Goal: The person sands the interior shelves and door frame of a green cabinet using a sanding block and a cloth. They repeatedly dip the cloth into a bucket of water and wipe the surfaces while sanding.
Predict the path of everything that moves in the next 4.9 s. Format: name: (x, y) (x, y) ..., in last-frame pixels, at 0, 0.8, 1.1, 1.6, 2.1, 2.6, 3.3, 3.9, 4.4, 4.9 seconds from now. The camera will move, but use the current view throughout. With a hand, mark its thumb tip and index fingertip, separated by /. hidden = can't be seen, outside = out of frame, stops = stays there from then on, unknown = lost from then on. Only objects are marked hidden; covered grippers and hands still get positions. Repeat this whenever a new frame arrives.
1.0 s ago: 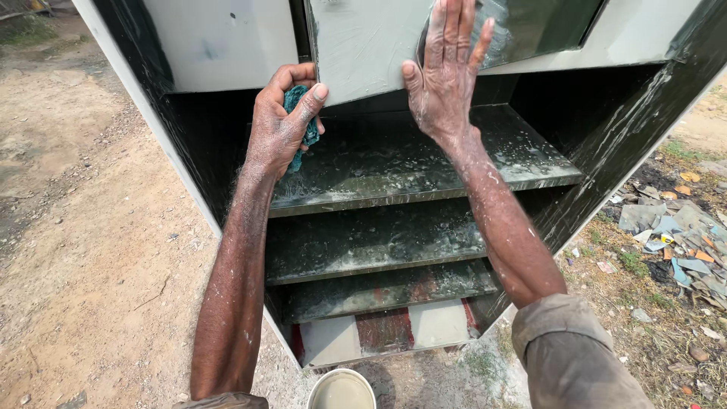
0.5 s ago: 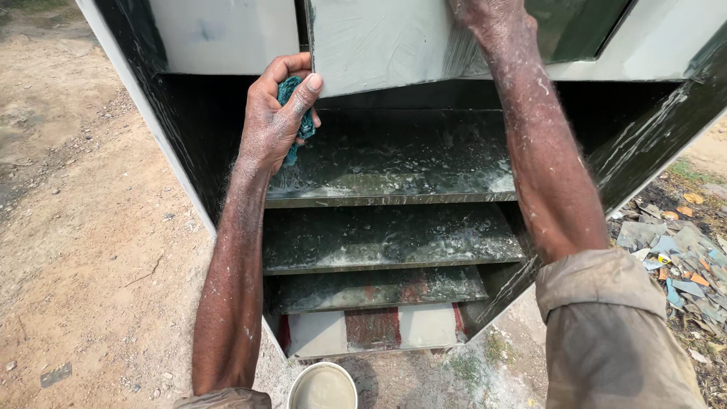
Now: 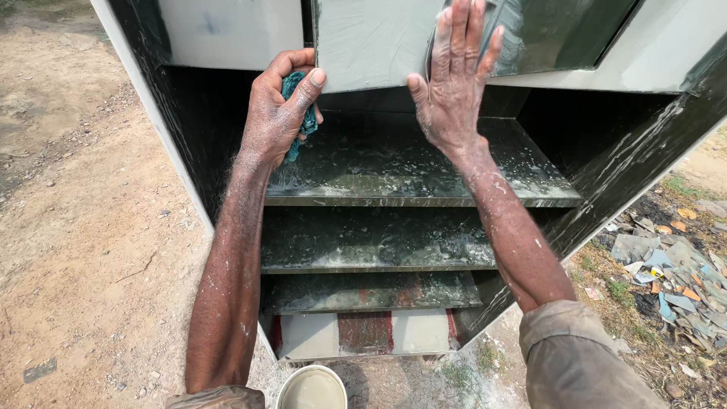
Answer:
teal cloth: (299, 110) (300, 117) (303, 112) (308, 102) (314, 91) (320, 107) (338, 101) (371, 81) (363, 91) (343, 105)
gray sanding block: (437, 48) (445, 216) (435, 270) (430, 299) (419, 306) hidden hidden hidden hidden (426, 30)
gray-green cabinet door: (466, 40) (448, 76) (464, 67) (465, 50) (454, 50) (485, 47) (451, 50) (442, 44) (435, 41) (479, 38)
left hand: (324, 75)/(317, 55) (309, 78)/(301, 89) (322, 86)/(307, 67) (333, 108)/(322, 75) (346, 82)/(320, 70) (334, 77)/(328, 49) (361, 80)/(354, 47) (388, 68)/(380, 32) (385, 76)/(376, 40) (363, 78)/(361, 51)
right hand: (422, 48)/outside (459, 212)/(454, 187) (448, 264)/(436, 250) (442, 293)/(433, 283) (436, 291)/(423, 283) (411, 70)/(428, 25) (369, 68)/(396, 13) (371, 83)/(369, 77) (481, 100)/(487, 78) (423, 12)/outside

